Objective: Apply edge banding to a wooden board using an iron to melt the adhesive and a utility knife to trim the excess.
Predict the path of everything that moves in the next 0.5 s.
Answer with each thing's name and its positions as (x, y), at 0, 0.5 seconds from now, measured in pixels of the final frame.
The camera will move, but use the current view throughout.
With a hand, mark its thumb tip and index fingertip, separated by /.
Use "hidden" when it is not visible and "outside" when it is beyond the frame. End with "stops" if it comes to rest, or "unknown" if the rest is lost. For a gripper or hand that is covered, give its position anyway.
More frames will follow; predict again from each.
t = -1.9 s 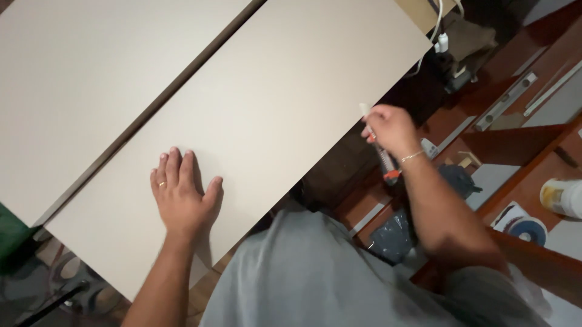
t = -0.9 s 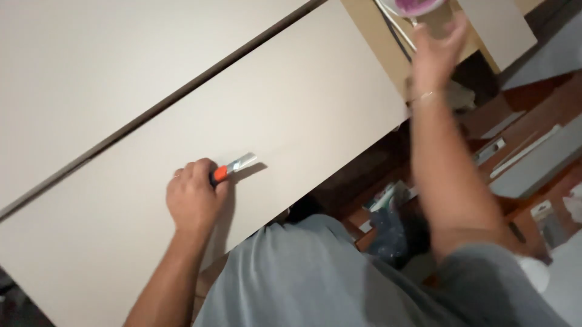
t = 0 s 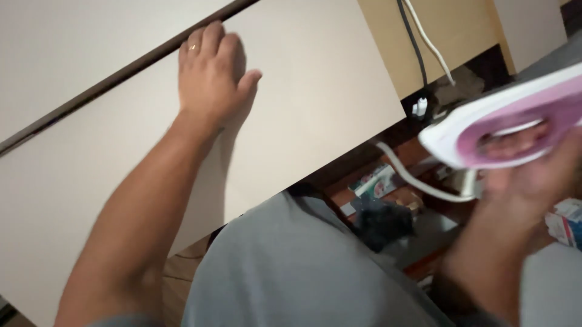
pink and white clothes iron: (509, 125) (361, 166)
left hand: (257, 76)/(233, 47) (294, 40)/(277, 29)
right hand: (578, 130)/(536, 115) (402, 165)/(362, 141)

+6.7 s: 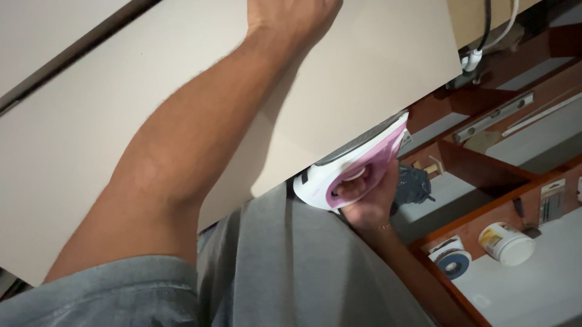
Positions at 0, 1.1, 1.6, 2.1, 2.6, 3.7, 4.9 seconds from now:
pink and white clothes iron: (355, 165) (419, 146) outside outside hidden hidden hidden
right hand: (367, 183)/(358, 168) (412, 159)/(412, 165) outside outside (434, 85)/(411, 66) (354, 126)/(347, 135) (436, 80)/(423, 76)

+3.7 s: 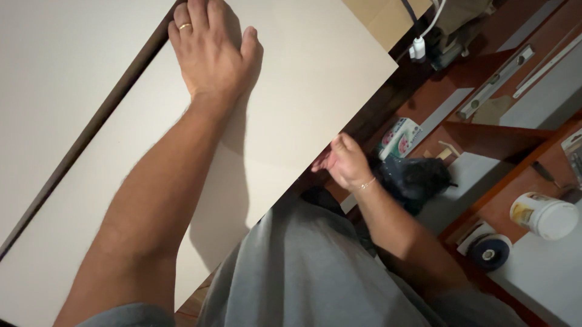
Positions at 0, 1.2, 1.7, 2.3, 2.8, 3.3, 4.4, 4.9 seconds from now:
orange and black utility knife: hidden hidden hidden hidden (197, 181) (307, 174) (414, 68) (414, 69)
left hand: (249, 31)/(219, 8) (248, 33)/(221, 15) (247, 32)/(218, 11) (229, 83)/(202, 61) (209, 191)/(186, 185) (304, 209)/(292, 189) (278, 197)/(249, 166) (279, 196)/(250, 166)
right hand: (336, 136)/(334, 146) (392, 72)/(385, 71) (331, 139)/(331, 153) (291, 216)/(292, 217) (294, 184)/(288, 189) (297, 160)/(288, 148) (411, 64)/(405, 80) (409, 66)/(410, 84)

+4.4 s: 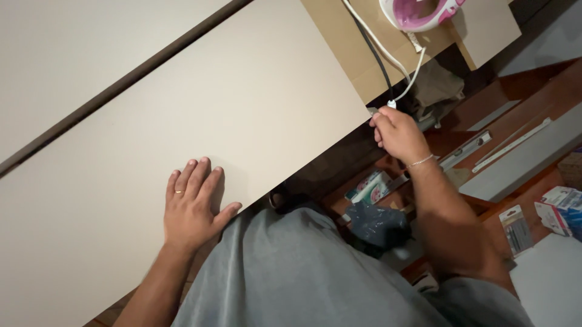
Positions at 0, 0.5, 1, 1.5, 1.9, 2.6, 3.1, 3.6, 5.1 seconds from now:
orange and black utility knife: (380, 120) (379, 120) (380, 120) (379, 121) (378, 122) (375, 127) (382, 148) (381, 155) (276, 234)
left hand: (240, 205)/(220, 170) (241, 204)/(220, 170) (240, 204)/(220, 170) (240, 204)/(221, 170) (240, 203)/(220, 169) (240, 203)/(220, 169) (240, 203)/(219, 169) (239, 203)/(219, 169) outside/(9, 292)
right hand: (377, 116)/(372, 129) (375, 117)/(374, 133) (378, 117)/(377, 131) (376, 117)/(377, 132) (375, 118)/(377, 132) (372, 124)/(371, 137) (372, 124)/(366, 137) (372, 123)/(364, 129) (264, 201)/(261, 206)

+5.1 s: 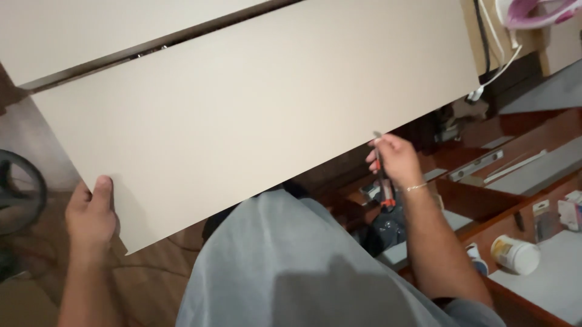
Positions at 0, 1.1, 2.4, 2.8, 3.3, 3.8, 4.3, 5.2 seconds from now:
orange and black utility knife: (383, 173) (331, 200) (386, 164) (310, 204) (207, 259) (181, 275) (169, 285) (149, 292)
left hand: (102, 180)/(105, 179) (111, 179)/(113, 181) (108, 181)/(112, 176) (109, 179)/(116, 175) (117, 177)/(115, 188) (115, 177)/(114, 187) (115, 176)/(114, 186) (119, 175)/(116, 186)
right hand: (379, 140)/(371, 146) (327, 166)/(322, 168) (388, 139)/(380, 141) (309, 171)/(303, 175) (203, 223)/(200, 224) (175, 236)/(171, 239) (161, 242)/(158, 248) (138, 254)/(134, 257)

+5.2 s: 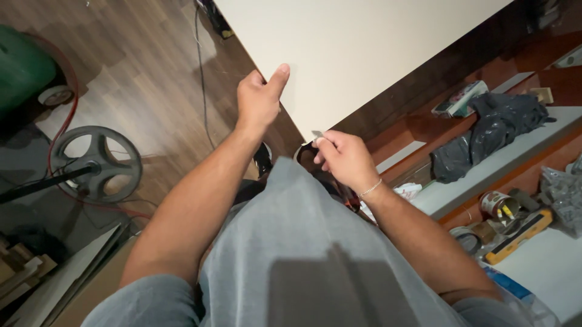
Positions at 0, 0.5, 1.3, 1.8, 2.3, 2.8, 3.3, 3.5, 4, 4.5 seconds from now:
orange and black utility knife: (336, 174) (334, 170) (329, 172) (328, 174) (328, 172) (330, 178) (333, 166) (333, 160) (406, 67) outside
left hand: (283, 69)/(278, 85) (286, 77)/(281, 91) (286, 107)/(283, 111) (295, 100)/(291, 111) (293, 100)/(291, 111) (303, 131)/(300, 134) (317, 154)/(313, 151) (304, 145)/(301, 146) (333, 100)/(338, 108) (365, 86)/(362, 97)
right hand: (319, 142)/(312, 148) (323, 147)/(316, 152) (333, 177)/(325, 157) (328, 180)/(324, 159) (327, 175)/(321, 157) (337, 182)/(323, 177) (337, 171)/(326, 176) (333, 166)/(330, 173) (406, 82)/(393, 81) outside

